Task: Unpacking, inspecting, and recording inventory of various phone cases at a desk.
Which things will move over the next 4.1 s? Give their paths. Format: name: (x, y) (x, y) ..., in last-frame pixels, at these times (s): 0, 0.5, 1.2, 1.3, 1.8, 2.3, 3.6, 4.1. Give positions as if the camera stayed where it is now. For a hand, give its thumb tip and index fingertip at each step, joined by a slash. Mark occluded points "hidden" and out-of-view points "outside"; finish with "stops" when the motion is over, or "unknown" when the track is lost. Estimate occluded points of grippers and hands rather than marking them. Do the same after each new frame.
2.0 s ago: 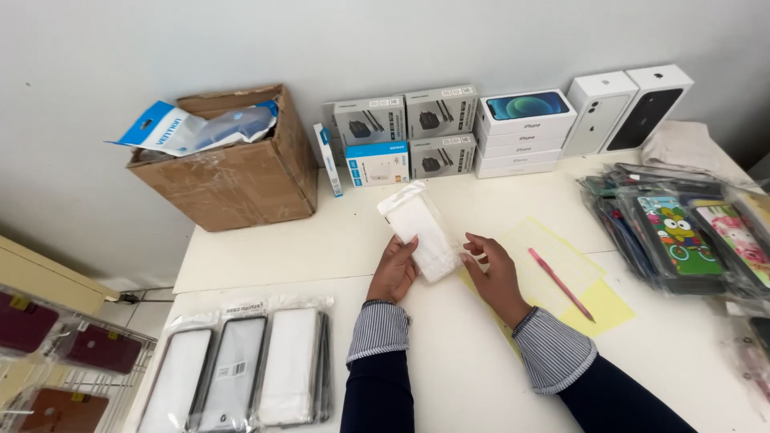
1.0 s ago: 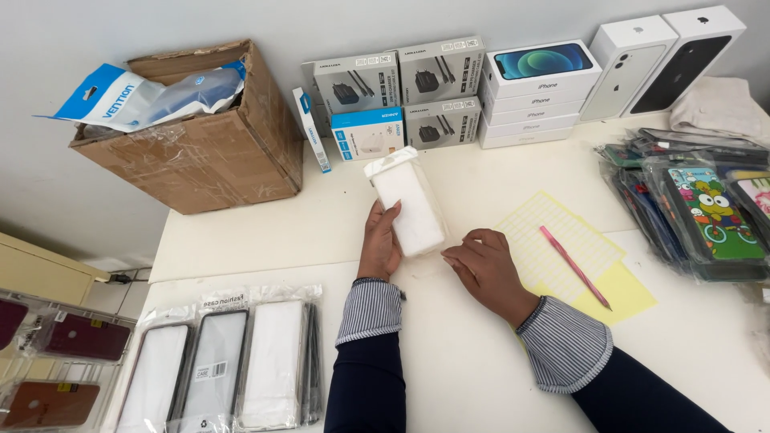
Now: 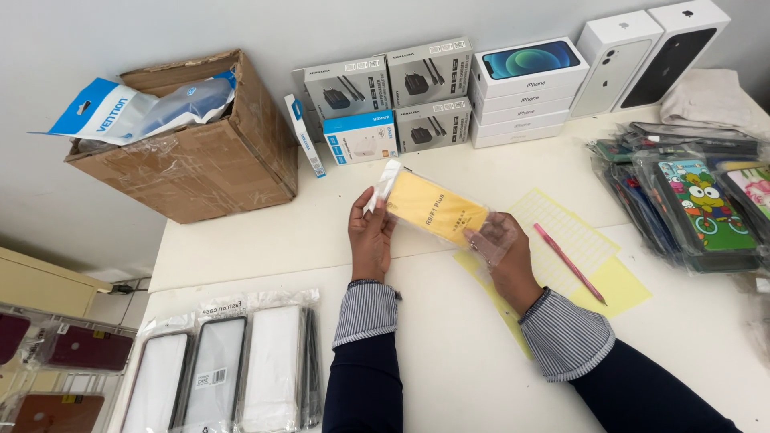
clear phone case: (438, 208) (435, 214) (478, 185) (476, 186) (443, 200) (415, 228) (413, 233) (419, 234)
yellow insert card: (438, 208) (435, 214) (478, 186) (476, 186) hidden hidden (463, 202) (462, 206)
white foam sheet: hidden hidden hidden hidden hidden (415, 228) (483, 189) (482, 191)
clear plastic sleeve: (443, 210) (403, 204) (412, 256) (419, 280) stops
left hand: (380, 201)/(371, 190) (347, 205)/(337, 202) (380, 211)/(384, 199) (384, 212)/(395, 198) (404, 205)/(395, 178) (404, 208)/(411, 194) (372, 214)/(412, 186) (414, 227)/(411, 191)
right hand: (466, 231)/(483, 221) (463, 234)/(477, 228) (496, 213)/(512, 211) (494, 213)/(509, 211) (469, 231)/(480, 231) (431, 279)/(440, 262) (488, 231)/(493, 209) (487, 230)/(488, 210)

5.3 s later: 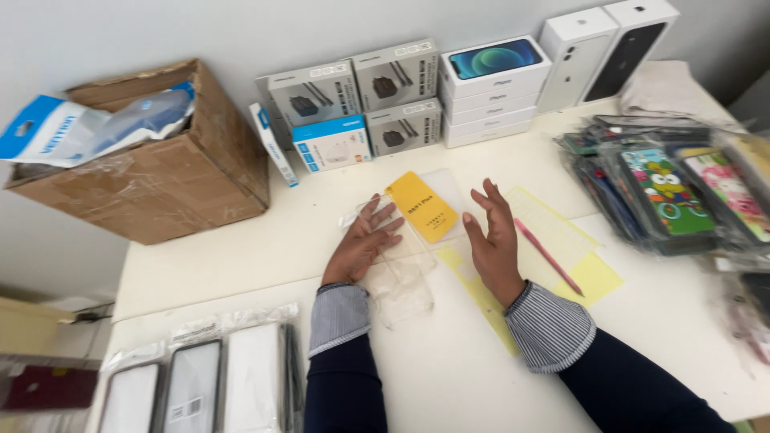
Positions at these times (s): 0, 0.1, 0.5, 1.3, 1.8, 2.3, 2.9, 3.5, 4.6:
pink pen: (549, 256) (549, 256) (542, 260) (565, 303) (559, 308) (561, 308) (559, 308) (558, 308) (571, 290)
right hand: (468, 214)/(474, 189) (494, 200)/(502, 180) (562, 278)/(570, 274) (520, 303)/(540, 312) (516, 305)/(534, 317) (520, 302)/(536, 315) (520, 301)/(535, 316) (522, 299)/(537, 316) (536, 286)/(554, 282)

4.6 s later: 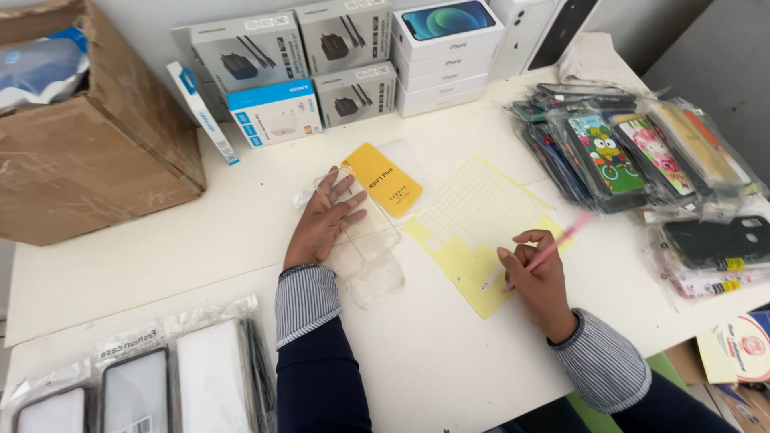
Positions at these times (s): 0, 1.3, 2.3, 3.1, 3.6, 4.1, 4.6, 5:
clear phone case: (359, 219) (303, 223) (369, 208) (362, 204) (361, 205) (362, 204) (338, 175) (317, 195)
pink pen: (549, 251) (518, 227) stops
small white label sticker: (490, 280) (490, 286) (411, 221) (358, 162) (357, 163) (354, 176) (348, 181) (343, 184)
left hand: (356, 205)/(336, 169) (263, 188)/(310, 158) (331, 186)/(339, 163) (335, 185)/(342, 164) (336, 184)/(343, 165) (338, 185)/(346, 162) (318, 187)/(304, 150) (295, 176)/(300, 156)
right hand: (504, 251)/(520, 245) (491, 293)/(495, 284) (411, 220)/(417, 218) (355, 190)/(360, 193) (355, 186)/(363, 182) (359, 186)/(382, 167) (351, 196)/(356, 188) (368, 194)/(369, 172)

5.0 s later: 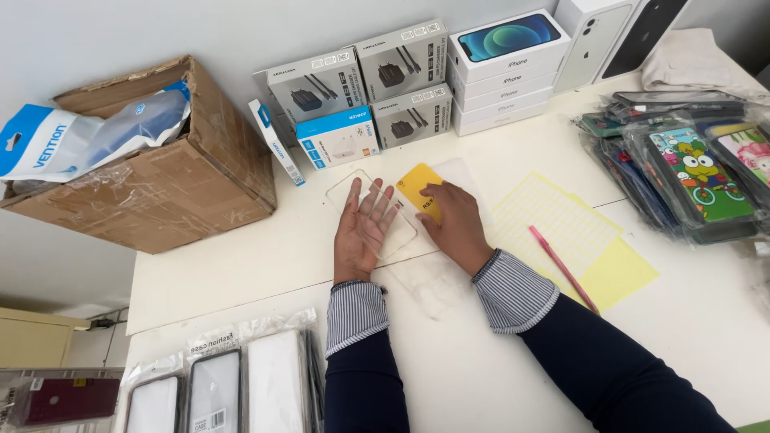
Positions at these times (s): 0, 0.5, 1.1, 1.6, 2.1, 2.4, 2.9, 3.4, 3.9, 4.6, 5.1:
clear phone case: (372, 215) (372, 210) (387, 211) (391, 197) (380, 192) (376, 191) (373, 192) (382, 189) (358, 189) (374, 189) (379, 193)
yellow insert card: (426, 192) (423, 179) (387, 211) (391, 197) (380, 191) (376, 191) (373, 191) (383, 188) (358, 188) (370, 180) (375, 188)
white foam sheet: (463, 183) (463, 183) (463, 183) (463, 183) (463, 183) (463, 183) (434, 194) (431, 188) (425, 197) (409, 198) (417, 186)
left hand: (352, 197)/(358, 178) (337, 194)/(364, 179) (380, 197)/(383, 184) (399, 206)/(385, 181) (386, 202)/(372, 180) (395, 210)/(367, 178) (399, 213)/(363, 179) (415, 228)/(376, 178) (361, 194)/(347, 174) (383, 194)/(368, 175) (375, 189)/(374, 175)
right hand: (421, 214)/(422, 193) (449, 190)/(442, 180) (405, 226)/(398, 209) (411, 210)/(415, 204) (415, 201)/(421, 185) (433, 220)/(426, 196) (416, 206)/(417, 194) (429, 210)/(425, 200) (429, 220)/(425, 197) (406, 222)/(407, 192) (438, 192)/(438, 182)

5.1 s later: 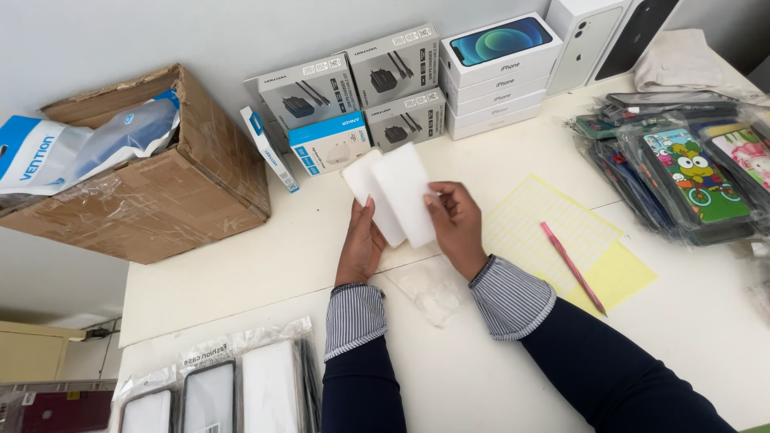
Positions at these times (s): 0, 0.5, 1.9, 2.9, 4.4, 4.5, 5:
clear phone case: (373, 198) (394, 205) (383, 185) (390, 202) (392, 203) (392, 205) (419, 237)
yellow insert card: (368, 195) hidden hidden (390, 202) (392, 203) (392, 205) (419, 237)
white foam sheet: (408, 195) (394, 205) (382, 185) hidden hidden hidden hidden
small white label sticker: hidden hidden hidden (363, 201) hidden hidden (394, 228)
left hand: (368, 195)/(367, 181) (393, 207)/(391, 188) (382, 207)/(368, 184) (376, 202)/(361, 184) (363, 221)/(332, 204) (373, 233)/(339, 214) (434, 313)/(410, 278)
right hand: (431, 197)/(432, 187) (412, 208)/(413, 199) (394, 233)/(387, 206) (404, 217)/(417, 191) (408, 221)/(414, 207) (409, 227)/(415, 213) (448, 264)/(452, 248)

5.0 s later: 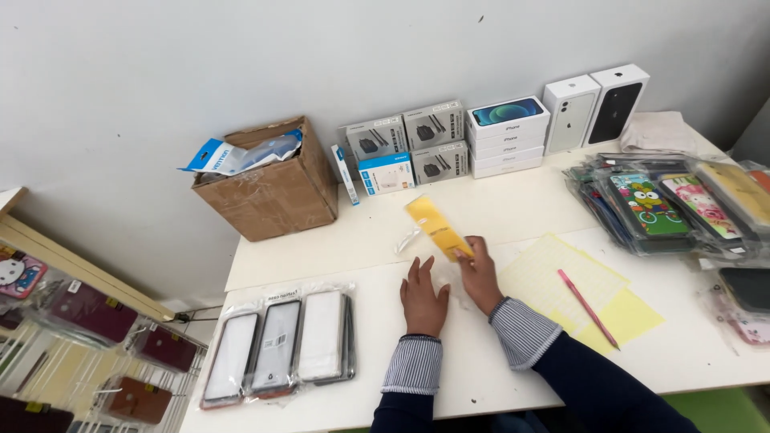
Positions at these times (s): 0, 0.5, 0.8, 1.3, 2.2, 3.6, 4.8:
clear phone case: (439, 229) (516, 256) (495, 249) (450, 263) (481, 300) (476, 324) (452, 314)
yellow insert card: (439, 229) (516, 256) (495, 249) (450, 263) (481, 300) (476, 324) (452, 314)
clear plastic sleeve: (431, 256) (431, 256) (431, 256) (433, 297) (400, 287) (407, 293) (421, 302)
small white label sticker: (422, 220) (500, 242) (480, 236) (432, 255) (456, 289) (453, 318) (428, 309)
left hand: (446, 287)/(431, 260) (453, 298)/(428, 275) (447, 316)/(438, 300) (435, 314)/(400, 286) (415, 307)/(396, 287) (425, 307)/(409, 292) (424, 307)/(407, 290)
right hand: (457, 248)/(462, 240) (527, 281)/(537, 276) (506, 275)/(515, 266) (470, 290)/(476, 280) (499, 322)/(508, 299) (497, 330)/(501, 308) (489, 350)/(492, 304)

